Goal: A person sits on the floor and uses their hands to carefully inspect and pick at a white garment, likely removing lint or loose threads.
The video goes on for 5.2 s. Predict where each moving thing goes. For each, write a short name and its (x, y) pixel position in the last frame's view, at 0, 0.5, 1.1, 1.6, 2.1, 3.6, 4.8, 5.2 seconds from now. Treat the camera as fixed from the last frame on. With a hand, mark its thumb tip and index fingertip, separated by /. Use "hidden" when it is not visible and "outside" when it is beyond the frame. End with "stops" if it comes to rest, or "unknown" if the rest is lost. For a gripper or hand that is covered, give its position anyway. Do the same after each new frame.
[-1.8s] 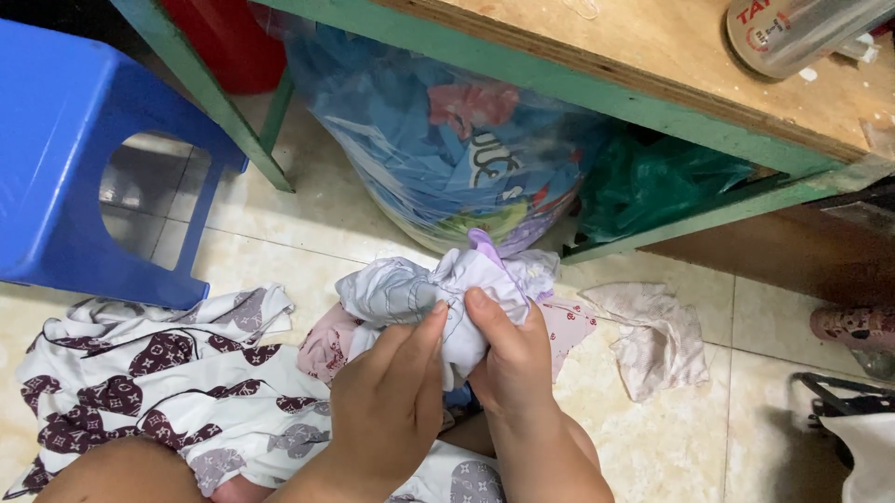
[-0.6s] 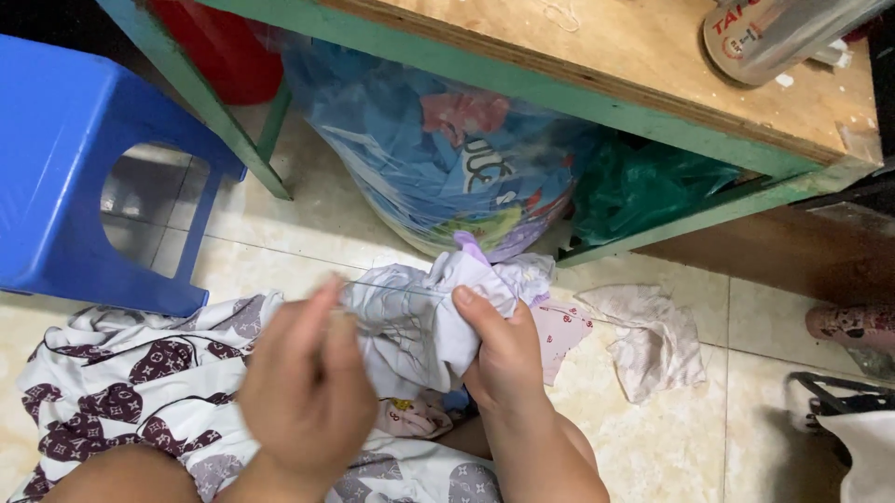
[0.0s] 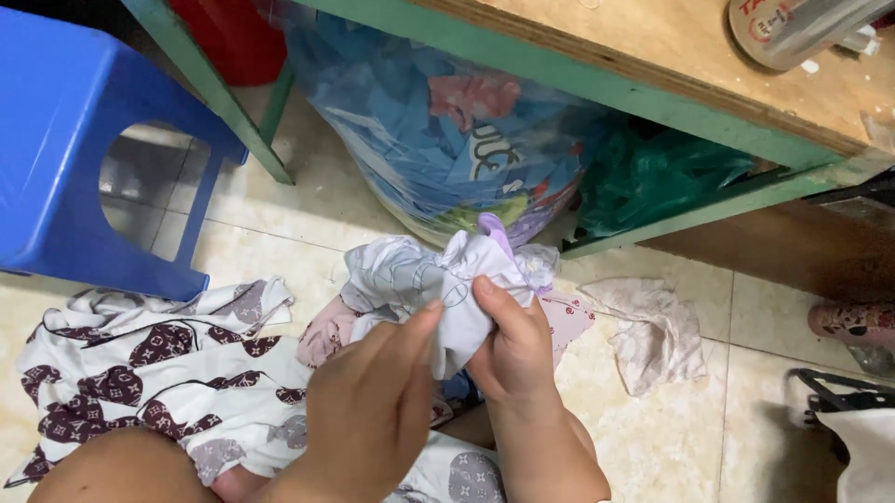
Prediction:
white garment with lilac trim: (441, 291) (445, 289) (443, 289) (443, 291) (443, 291) (439, 291) (428, 296) (414, 294)
left hand: (424, 362)/(435, 307) (434, 346)/(443, 291) (431, 339)/(440, 286) (432, 335)/(439, 288) (433, 342)/(441, 290) (405, 338)/(428, 301) (418, 412)/(442, 401) (436, 383)/(463, 356)
right hand: (483, 289)/(480, 236) (484, 291)/(474, 253) (481, 293)/(472, 257) (482, 292)/(470, 259) (481, 293)/(469, 259) (476, 294)/(460, 261) (459, 302)/(439, 284) (441, 314)/(445, 289)

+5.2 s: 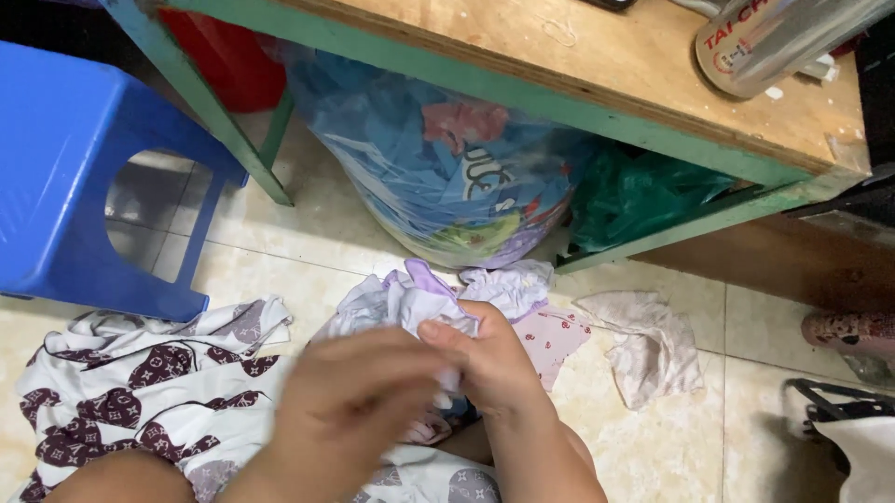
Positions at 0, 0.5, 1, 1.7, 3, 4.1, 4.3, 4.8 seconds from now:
white garment with lilac trim: (410, 310) (440, 298) stops
left hand: (428, 396)/(454, 369) (425, 366)/(433, 319) (433, 368)/(436, 314) (424, 355)/(424, 311) (417, 371)/(419, 316) (429, 358)/(430, 309) (429, 356)/(430, 307) (411, 352)/(412, 308)
right hand: (436, 329)/(440, 305) (477, 304)/(463, 271) (483, 306)/(461, 281) (480, 308)/(456, 286) (477, 306)/(456, 280) stops

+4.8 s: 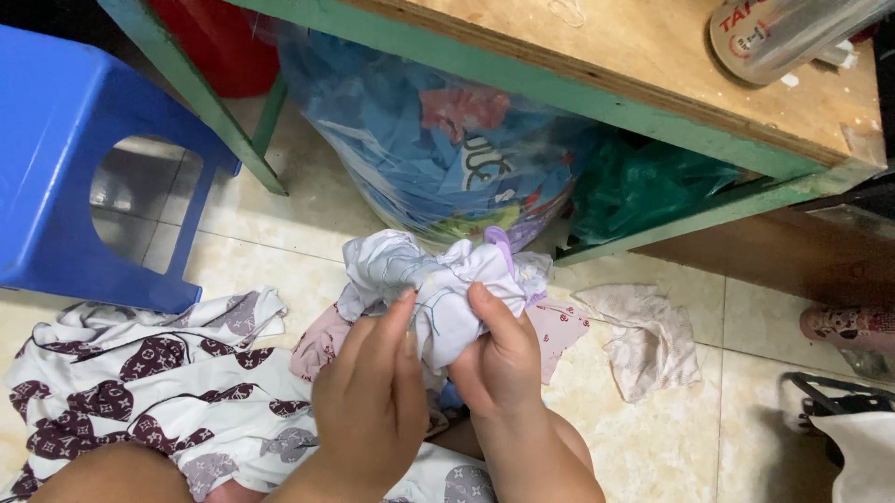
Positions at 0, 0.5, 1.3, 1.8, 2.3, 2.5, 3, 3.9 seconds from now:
left hand: (409, 345)/(410, 300) (430, 372)/(436, 315) (435, 364)/(434, 308) (438, 354)/(436, 306) (404, 332)/(391, 294) (437, 354)/(438, 305) (430, 350)/(437, 301) (442, 377)/(448, 326)

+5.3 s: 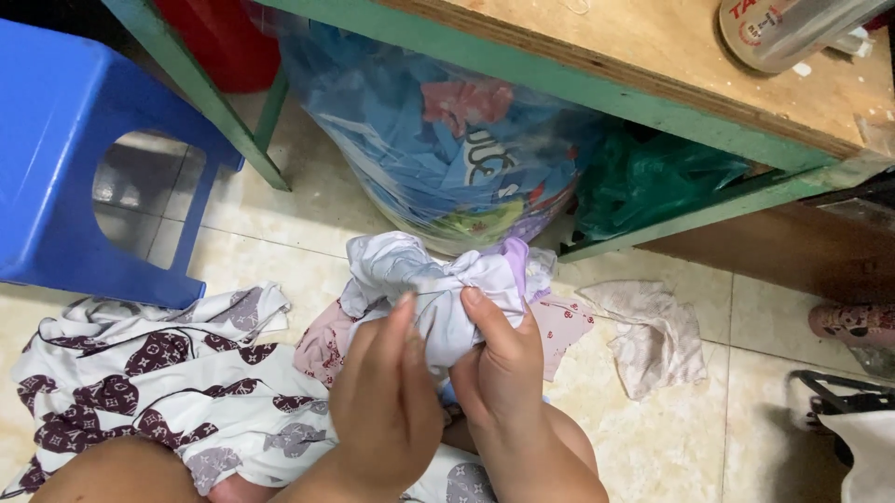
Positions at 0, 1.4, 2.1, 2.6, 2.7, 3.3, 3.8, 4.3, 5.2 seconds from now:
left hand: (419, 343)/(411, 301) (405, 324)/(396, 281) (437, 364)/(438, 305) (439, 350)/(438, 299) (437, 347)/(435, 297) (343, 332)/(354, 307) (429, 345)/(433, 295) (220, 291)/(168, 245) (427, 342)/(428, 295)

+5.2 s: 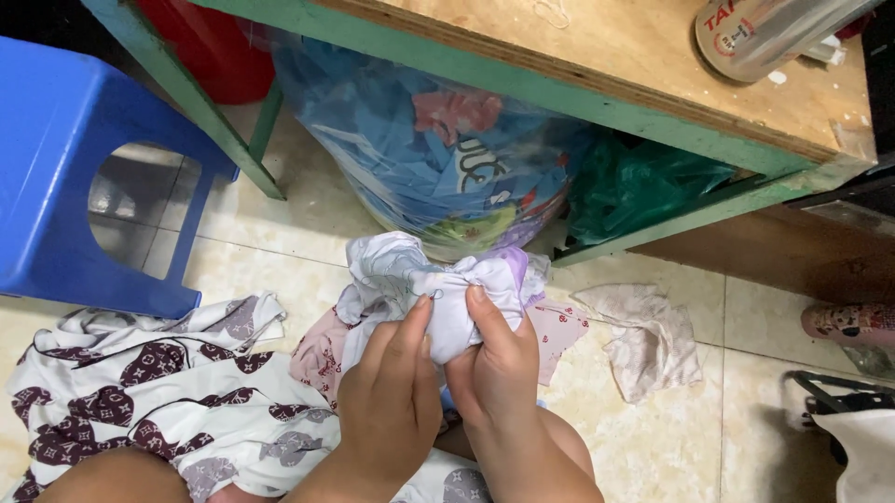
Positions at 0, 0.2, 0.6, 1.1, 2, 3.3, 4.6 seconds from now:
white garment with lilac trim: (438, 293) (437, 293) (437, 293) (436, 294) (427, 307) (425, 300) (418, 304)
left hand: (424, 348)/(425, 301) (423, 349)/(425, 305) (429, 351)/(427, 304) (422, 340)/(419, 292) (151, 312)/(89, 271) (379, 365)/(403, 345) (393, 426)/(421, 413)
right hand: (479, 296)/(468, 274) (479, 295)/(467, 274) (480, 296)/(470, 271) (474, 297)/(465, 274) (458, 296)/(452, 273) (461, 301)/(457, 272) (455, 289)/(453, 262)

